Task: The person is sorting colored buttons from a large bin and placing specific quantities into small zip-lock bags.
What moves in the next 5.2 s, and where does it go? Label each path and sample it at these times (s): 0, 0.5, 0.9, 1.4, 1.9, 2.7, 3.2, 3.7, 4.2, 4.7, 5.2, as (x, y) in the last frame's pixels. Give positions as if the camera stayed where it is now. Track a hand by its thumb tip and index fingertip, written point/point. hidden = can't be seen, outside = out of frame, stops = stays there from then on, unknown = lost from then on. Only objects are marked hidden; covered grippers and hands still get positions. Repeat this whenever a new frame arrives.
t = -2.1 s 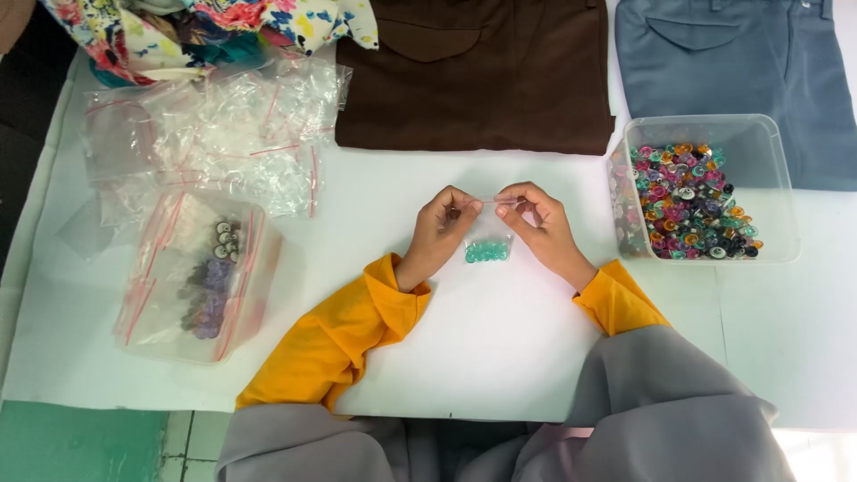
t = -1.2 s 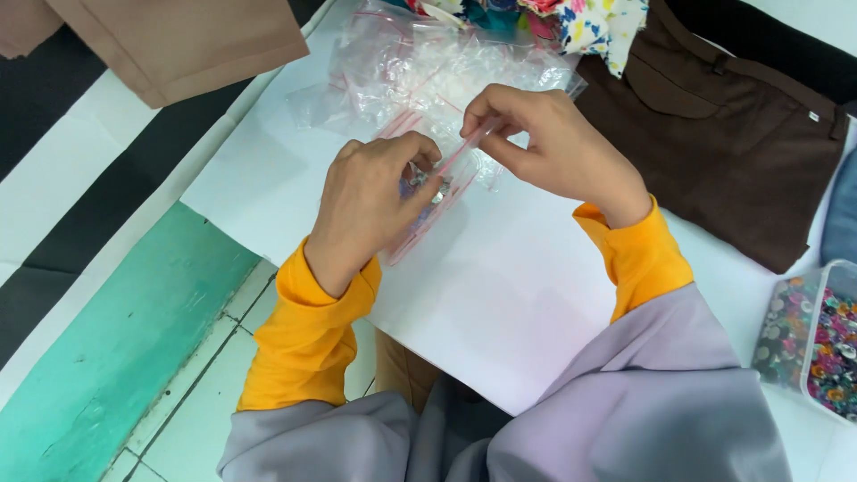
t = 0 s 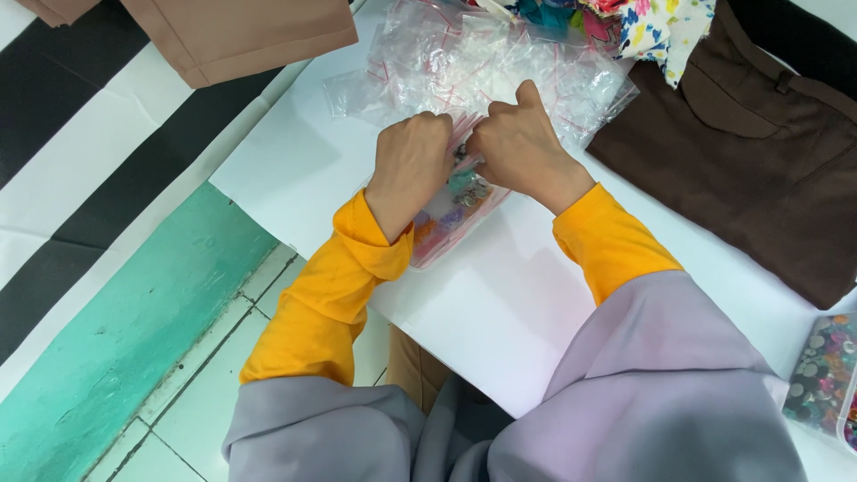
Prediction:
left hand: (426, 145)/(433, 151) (448, 150)/(435, 133) (464, 140)/(442, 107) (536, 263)/(544, 246) (637, 301)/(649, 286) (817, 410)/outside (846, 376)/outside outside outside (824, 377)/(856, 364) outside
right hand: (495, 157)/(494, 169) (486, 166)/(472, 156) (481, 166)/(469, 132) (552, 237)/(550, 212) (680, 299)/(682, 283) (850, 434)/outside outside outside outside outside outside

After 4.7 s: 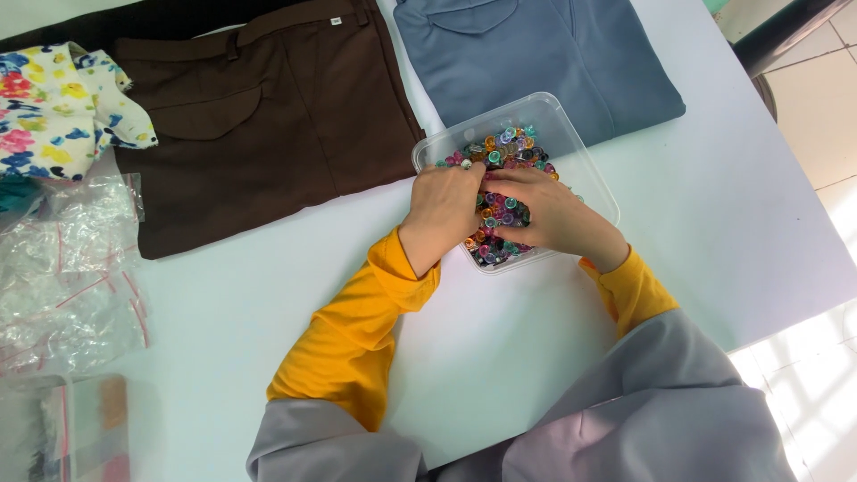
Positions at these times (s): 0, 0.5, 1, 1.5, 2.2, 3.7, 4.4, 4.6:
pink button: hidden hidden hidden hidden (503, 204) hidden (366, 250) (370, 250)
left hand: (473, 215)/(474, 188) (481, 185)/(485, 163) (487, 230)/(492, 197) (469, 194)/(483, 178) (481, 205)/(487, 201) (419, 236)/(422, 234) (352, 265)/(354, 257) (350, 265)/(350, 254)
right hand: (491, 230)/(476, 189) (522, 180)/(511, 171) (519, 211)/(501, 185) (529, 181)/(516, 171) (511, 210)/(499, 203) (447, 330)/(432, 341) (363, 258)/(357, 248) (367, 256)/(361, 247)

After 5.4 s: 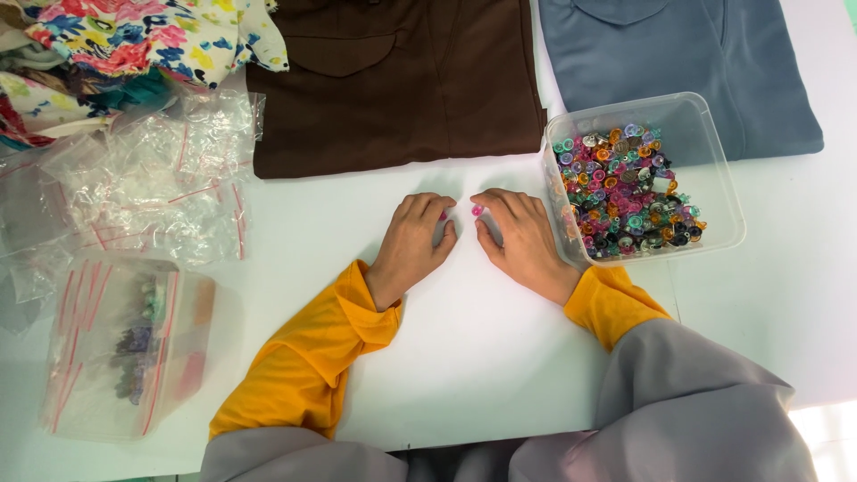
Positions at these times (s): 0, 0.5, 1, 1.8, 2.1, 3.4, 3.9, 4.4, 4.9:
pink button: hidden hidden hidden hidden hidden hidden hidden (596, 195) (382, 226)
left hand: (451, 224)/(453, 205) (523, 256)/(526, 226) (617, 228)/(614, 181) (613, 186)/(616, 177) (618, 182)/(629, 160) (620, 189)/(630, 182) (621, 197)/(625, 185) (609, 195)/(619, 186) (387, 232)/(386, 222)
right hand: (478, 220)/(473, 200) (518, 289)/(514, 295) (634, 208)/(638, 180) (650, 192)/(639, 174) (669, 179)/(654, 159) (665, 192)/(651, 181) (645, 189)/(643, 189) (616, 215)/(628, 203) (458, 270)/(460, 263)

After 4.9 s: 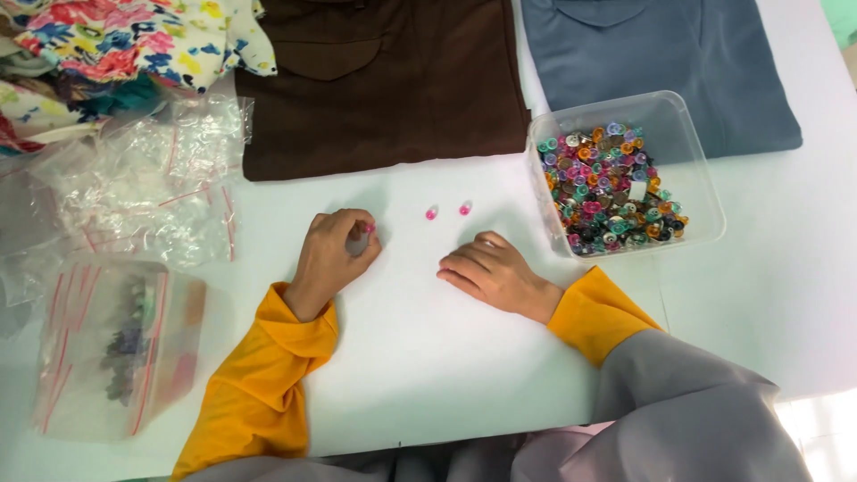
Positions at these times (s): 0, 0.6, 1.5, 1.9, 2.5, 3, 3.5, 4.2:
pink button: (431, 214) (427, 214) (420, 214) (453, 207) stops
left hand: (371, 233)/(370, 224) (366, 229)/(371, 214) (393, 226)/(389, 216) (399, 228)/(392, 212) (397, 231)/(389, 219) (448, 247)/(448, 228) (595, 214)/(601, 171) (592, 175)/(588, 186)
right hand: (440, 270)/(442, 263) (384, 224)/(392, 215) (427, 220)/(425, 209) (431, 218)/(430, 201) (458, 214)/(452, 203) (468, 261)/(457, 254) (602, 207)/(606, 144) (626, 187)/(622, 178)

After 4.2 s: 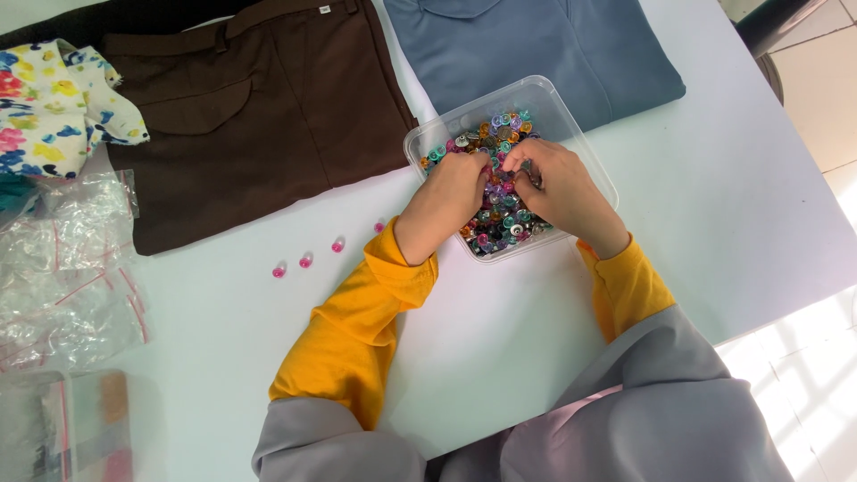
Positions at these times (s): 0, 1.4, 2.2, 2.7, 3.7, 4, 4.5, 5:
pink button: hidden hidden (506, 162) (512, 155) (381, 265) (372, 253) stops
left hand: (483, 173)/(484, 184) (501, 184)/(496, 171) (484, 184)/(486, 180) (489, 176)/(505, 151) (347, 277)/(348, 268) (345, 274)/(346, 267) (354, 280)/(345, 259) (444, 275)/(449, 252)
right hand: (516, 178)/(509, 171) (517, 161)/(504, 151) (514, 171)/(502, 157) (517, 161)/(505, 145) (387, 268)/(380, 259) (378, 256)/(371, 246) (383, 253)/(370, 243) (467, 218)/(449, 214)

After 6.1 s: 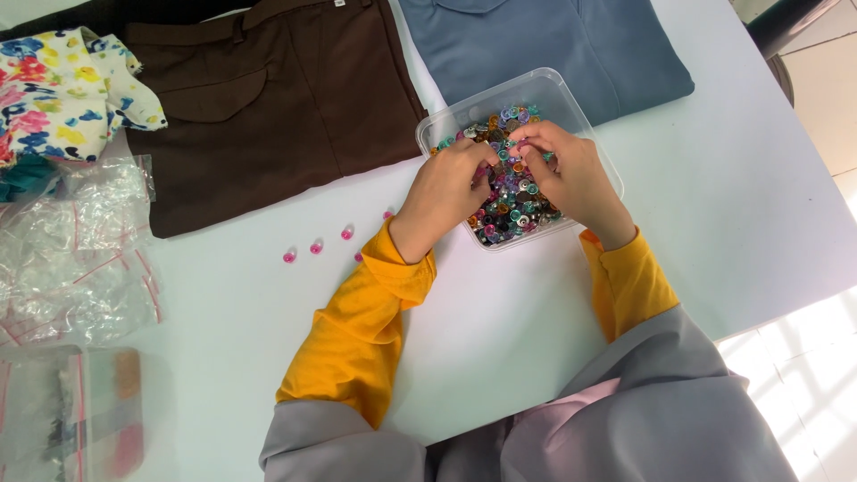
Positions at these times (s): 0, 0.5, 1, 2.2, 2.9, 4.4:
pink button: hidden (483, 160) (378, 258) (281, 285) (285, 285) (294, 277)
pink button: hidden (507, 157) hidden (302, 275) (313, 274) (325, 265)
left hand: (482, 181)/(493, 164) (484, 165)/(489, 150) (379, 258)/(377, 254) (290, 289)/(285, 277) (293, 287)/(285, 275) (496, 164)/(498, 157)
right hand: (523, 151)/(509, 137) (513, 159)/(508, 151) (412, 285)/(405, 289) (305, 279)/(306, 271) (311, 278)/(308, 268) (518, 179)/(505, 153)

